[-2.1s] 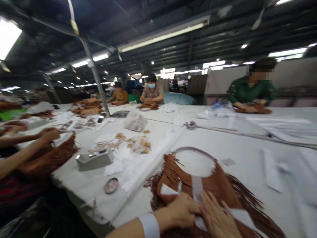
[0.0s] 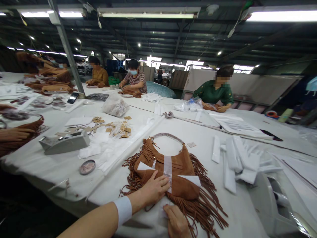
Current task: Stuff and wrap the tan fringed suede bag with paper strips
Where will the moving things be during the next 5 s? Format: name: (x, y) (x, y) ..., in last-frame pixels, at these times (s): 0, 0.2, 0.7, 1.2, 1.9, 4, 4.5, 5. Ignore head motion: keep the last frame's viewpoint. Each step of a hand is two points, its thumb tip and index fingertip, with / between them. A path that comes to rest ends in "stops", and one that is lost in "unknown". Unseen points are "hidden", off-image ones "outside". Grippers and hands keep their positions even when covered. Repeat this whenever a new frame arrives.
tan fringed suede bag: (168, 174) (169, 173) (169, 171) (169, 167) (169, 167) hidden hidden hidden
left hand: (167, 193)/(172, 186) (167, 192)/(172, 186) (166, 192)/(172, 186) (163, 190)/(165, 182) (162, 182)/(165, 177) unknown
right hand: (174, 214)/(162, 206) (172, 216)/(160, 208) (169, 202)/(161, 199) (175, 185)/(167, 183) (171, 174)/(169, 179) (309, 226)/(300, 232) outside outside

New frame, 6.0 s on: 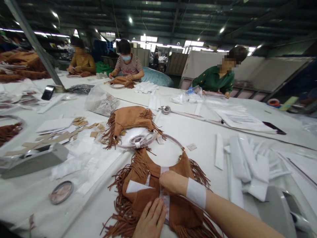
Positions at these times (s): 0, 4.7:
tan fringed suede bag: (163, 192) (167, 160)
coiled strap in clear wrap: (165, 110) (175, 144)
left hand: (167, 233)/(166, 206) (155, 124)/(157, 124)
right hand: (165, 190)/(165, 189) (171, 149)/(170, 145)

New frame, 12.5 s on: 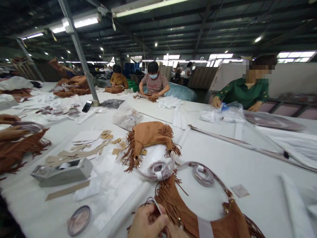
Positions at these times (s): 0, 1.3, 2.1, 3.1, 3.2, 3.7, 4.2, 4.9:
coiled strap in clear wrap: (203, 175) (203, 175) (210, 178) (204, 180) (204, 180) (205, 179) stops
brown cardboard strip: (158, 207) (235, 214) (200, 182) (217, 182) (218, 178) (216, 188) (209, 177) (202, 165)
left hand: (168, 215)/(166, 216) (165, 168)/(165, 162) (202, 165)/(199, 168) (199, 169)/(200, 169) stops

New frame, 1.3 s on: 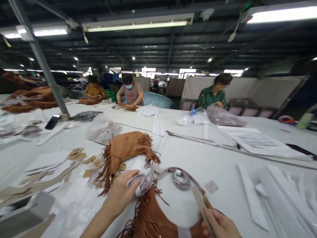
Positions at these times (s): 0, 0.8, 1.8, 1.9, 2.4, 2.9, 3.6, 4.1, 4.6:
brown cardboard strip: (202, 208) (177, 184) (189, 181) (189, 177) (188, 188) (183, 178) (177, 167) stops
left hand: (138, 180)/(139, 172) (177, 167)/(174, 171) (175, 172)/(176, 171) (175, 172)/(176, 172) (175, 171)/(176, 172) (175, 172)/(176, 173) (175, 173)/(176, 172) (176, 172)/(178, 170) (177, 174)/(178, 171)
right hand: (200, 203)/(200, 215) (186, 190)/(183, 188) (195, 183)/(190, 181) (194, 182)/(190, 182) (182, 178)/(185, 184) unknown

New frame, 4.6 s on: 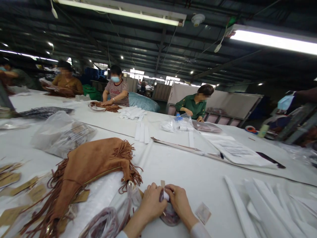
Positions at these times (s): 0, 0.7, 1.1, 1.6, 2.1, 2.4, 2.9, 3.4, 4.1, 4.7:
brown cardboard strip: (163, 186) (162, 186) (162, 186) (161, 184) (162, 185) (162, 185) (165, 181) (165, 183) (168, 185) (172, 189)
left hand: (163, 198)/(164, 193) (161, 195)/(162, 191) (161, 195)/(162, 191) (159, 190)/(161, 189) (164, 180)/(161, 179) (164, 179)/(162, 179) (163, 178)/(164, 177) (164, 179)/(165, 178) (166, 182)/(167, 182) (169, 186)/(171, 187)
right hand: (165, 187)/(162, 192) (170, 194)/(165, 187) (167, 197)/(161, 191) (167, 196)/(161, 194) (167, 198)/(160, 191) (167, 197)/(160, 190) (168, 198)/(162, 195) (168, 198)/(163, 193) (168, 197)/(166, 195) (169, 199)/(171, 194)

